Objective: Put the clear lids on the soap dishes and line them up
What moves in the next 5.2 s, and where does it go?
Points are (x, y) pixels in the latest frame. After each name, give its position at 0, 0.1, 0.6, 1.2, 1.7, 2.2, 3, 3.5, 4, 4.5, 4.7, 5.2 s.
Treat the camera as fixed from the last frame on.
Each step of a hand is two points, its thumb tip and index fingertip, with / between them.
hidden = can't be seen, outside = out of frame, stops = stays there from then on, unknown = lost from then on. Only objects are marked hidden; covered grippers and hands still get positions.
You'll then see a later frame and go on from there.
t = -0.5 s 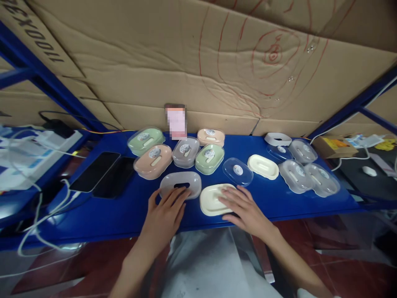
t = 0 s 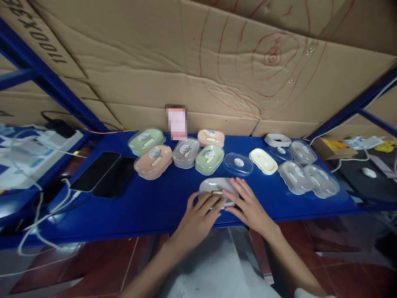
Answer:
clear lid with sticker: (238, 163) (238, 163) (236, 167) (242, 170) (207, 197) (211, 195) (237, 144) stops
grey slotted soap dish tray: (218, 192) (219, 192) (216, 196) (215, 196) (209, 199) (212, 198) (237, 148) stops
cream soap dish base: (263, 161) (263, 161) (263, 161) (263, 161) (263, 161) (263, 161) (255, 169) (217, 200) (211, 195) (212, 200) (215, 196) (214, 191)
grey slotted soap dish tray: (278, 140) (278, 140) (278, 140) (278, 140) (278, 140) (278, 140) (278, 140) (274, 142) (244, 177) (214, 192) stops
left hand: (215, 210)/(225, 201) (216, 210)/(225, 200) (207, 209)/(208, 194) (206, 210)/(204, 186) (208, 210)/(202, 183) (208, 210)/(203, 184) (210, 214)/(215, 193) (212, 213)/(214, 205) (207, 209)/(210, 206) (207, 208)/(213, 195) (209, 209)/(213, 194) (208, 207)/(211, 192)
right hand: (227, 208)/(224, 190) (229, 209)/(222, 194) (245, 181)/(240, 170) (245, 183)/(246, 168) (226, 211)/(213, 202) (227, 212)/(215, 204) (247, 190)/(242, 178) (270, 147)/(269, 143) (247, 191)/(243, 179) (224, 210)/(213, 202) (225, 211)/(216, 195) (263, 155)/(266, 148)

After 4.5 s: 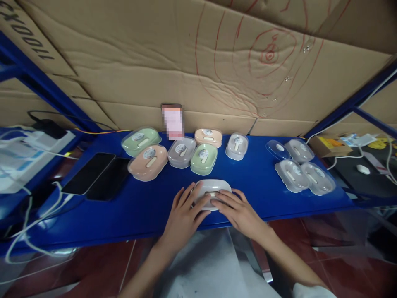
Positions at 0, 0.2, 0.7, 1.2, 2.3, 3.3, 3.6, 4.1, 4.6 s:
cream soap dish base: (211, 200) (213, 196) (213, 192) (214, 194) hidden hidden hidden hidden hidden
grey slotted soap dish tray: (212, 193) (212, 193) (212, 191) (214, 194) (213, 196) (215, 197) (253, 176) (256, 150) (256, 150)
clear lid with sticker: (278, 149) (278, 149) (275, 147) (255, 170) (213, 192) (215, 194) (253, 173) (256, 147) (256, 147)
clear lid with sticker: (292, 175) (292, 175) (292, 175) (292, 175) (292, 175) (292, 175) (292, 175) (289, 171) (220, 196)
grey slotted soap dish tray: (292, 177) (292, 177) (292, 177) (292, 177) (292, 177) (292, 177) (292, 177) (289, 174) (218, 204)
left hand: (206, 209)/(212, 196) (207, 209)/(211, 194) (206, 207)/(209, 192) (206, 210)/(209, 192) (205, 209)/(202, 184) (210, 211)/(206, 185) (207, 210)/(208, 188) (207, 209)/(211, 193) (212, 218)/(213, 192)
right hand: (223, 210)/(212, 202) (224, 211)/(215, 195) (261, 154)/(264, 147) (252, 177)/(253, 166) (212, 211)/(199, 204) (220, 211)/(214, 192) (249, 185)/(257, 166) (276, 172)/(288, 162) (222, 207)/(215, 193)

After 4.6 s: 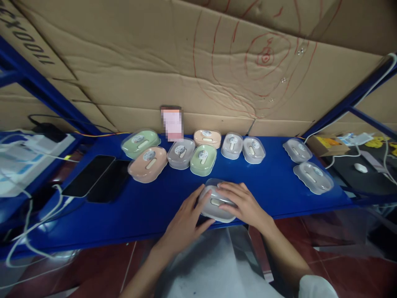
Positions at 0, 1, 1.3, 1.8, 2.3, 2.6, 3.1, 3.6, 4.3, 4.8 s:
clear lid with sticker: (219, 195) (264, 173) (264, 173) (274, 183) (274, 181) (274, 181) (271, 180) (231, 183) (220, 199) (220, 198)
grey slotted soap dish tray: (218, 204) (233, 172) (239, 172) (239, 172) (219, 197) (216, 200) (219, 200) stops
cream soap dish base: (217, 204) (220, 195) (205, 191) (217, 203) (218, 213) (216, 201) (218, 201) (219, 201) hidden hidden
left hand: (211, 218)/(212, 192) (209, 216)/(217, 208) (204, 208)/(207, 206) (208, 218)/(214, 215) (208, 216)/(217, 203) (209, 215)/(214, 211) (208, 216)/(216, 207) (208, 215)/(207, 189) (209, 216)/(211, 192) (210, 216)/(212, 193)
right hand: (222, 207)/(215, 193) (231, 185)/(228, 174) (248, 178)/(249, 168) (256, 192)/(261, 177) (235, 214)/(229, 206) (232, 217)/(224, 209) (269, 190)/(273, 178) (245, 197)/(238, 184) (233, 216)/(225, 201) (231, 217)/(227, 198)

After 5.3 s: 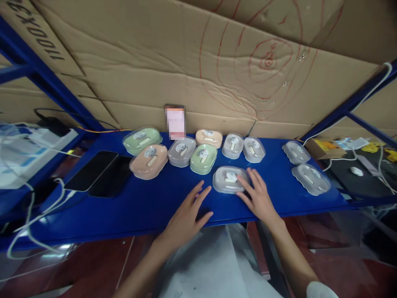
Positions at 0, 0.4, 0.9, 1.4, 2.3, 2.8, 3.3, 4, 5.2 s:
grey slotted soap dish tray: (254, 151) (254, 151) (254, 151) (254, 151) (254, 151) (254, 151) (254, 151) (254, 151) (261, 130)
clear lid with sticker: (254, 148) (254, 148) (254, 148) (254, 148) (253, 137) (278, 140) stops
clear lid with sticker: (231, 178) (237, 163) (237, 163) (237, 163) (237, 163) (243, 164) (249, 148) (266, 155) (266, 155)
grey slotted soap dish tray: (231, 181) (238, 167) (238, 167) (238, 167) (238, 167) (238, 167) (238, 167) (243, 159) (276, 189)
clear lid with sticker: (311, 179) (307, 176) (269, 178) (281, 165) (311, 154) stops
grey slotted soap dish tray: (311, 181) (306, 178) (268, 181) (268, 171) (290, 160) stops
cream soap dish base: hidden hidden (268, 183) (262, 175) (277, 172) stops
green slotted soap dish tray: (203, 159) (203, 159) (203, 159) (203, 159) (213, 162) (216, 151) (218, 157) (217, 154) (219, 166)
left hand: (208, 211)/(211, 188) (209, 213)/(214, 194) (210, 214)/(217, 198) (203, 195)/(208, 181) (217, 180)/(225, 172) (211, 163)/(215, 158) (211, 171)/(220, 170) (218, 180)/(224, 176) (232, 148)/(235, 149)
right hand: (238, 194)/(239, 176) (297, 168)/(311, 162) (266, 187)/(274, 171) (264, 178)/(264, 169) (244, 151)/(246, 140) (242, 156)/(239, 149) (243, 151)/(236, 149) (241, 159)/(237, 155) (261, 134)/(255, 131)

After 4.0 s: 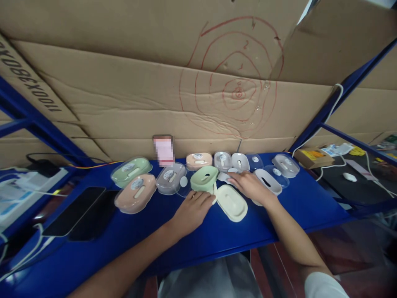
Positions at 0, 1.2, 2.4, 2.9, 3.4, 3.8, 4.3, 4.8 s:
grey slotted soap dish tray: (223, 161) (222, 163) (222, 164) (221, 163) (221, 154) (223, 159) (216, 167) (216, 167)
grey slotted soap dish tray: (240, 161) (243, 150) (244, 158) (247, 158) (247, 163) stops
grey slotted soap dish tray: (231, 180) (256, 214) (256, 214) (256, 214) (256, 214) (256, 214) (256, 214) (263, 216)
grey soap dish with clear lid: (285, 165) (285, 165) (285, 165) (285, 165) (277, 159) (233, 153) (224, 156) (224, 156)
green slotted soap dish tray: (204, 179) (207, 191) stops
left hand: (209, 206)/(215, 200) (220, 170)/(224, 170) (227, 176)/(225, 169) (226, 176)/(224, 169) (218, 161)/(220, 155) (228, 164)/(221, 144) (197, 161)/(200, 154) (197, 171)/(197, 154)
right hand: (229, 180)/(226, 176) (247, 153)/(242, 150) (236, 169)/(232, 169) (255, 159)/(248, 154) (273, 158)/(282, 155) (237, 158)/(237, 148) (243, 142)/(241, 140) (238, 244)/(230, 218)

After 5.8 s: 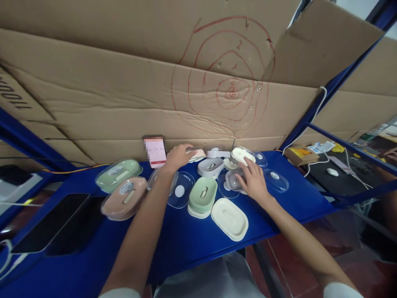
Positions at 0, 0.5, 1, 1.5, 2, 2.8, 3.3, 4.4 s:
green slotted soap dish tray: (202, 194) (202, 194) (202, 194) (202, 194) (202, 194) (202, 194) (202, 198) (207, 203)
peach slotted soap dish tray: (195, 156) (197, 156) (199, 156) (201, 156) (200, 144) (215, 151) (216, 155) (216, 155)
cream soap dish base: (197, 156) (197, 153) (193, 160) (204, 163) (210, 155) (220, 181) stops
grey soap dish with clear lid: (158, 181) (158, 181) (158, 181) (158, 181) (158, 181) (166, 181) (166, 181) (168, 187)
left hand: (196, 151)/(193, 148) (194, 138)/(195, 141) (194, 144)/(192, 144) (198, 144)/(196, 140) (206, 150)/(199, 133) (178, 166)/(173, 160) (176, 169)/(173, 164) (177, 174)/(174, 167)
right hand: (238, 174)/(238, 162) (208, 148)/(201, 141) (205, 157)/(199, 155) (200, 162)/(201, 157) (209, 156)/(206, 151) (218, 152)/(212, 148) (197, 196)/(190, 185) (194, 198)/(187, 186)

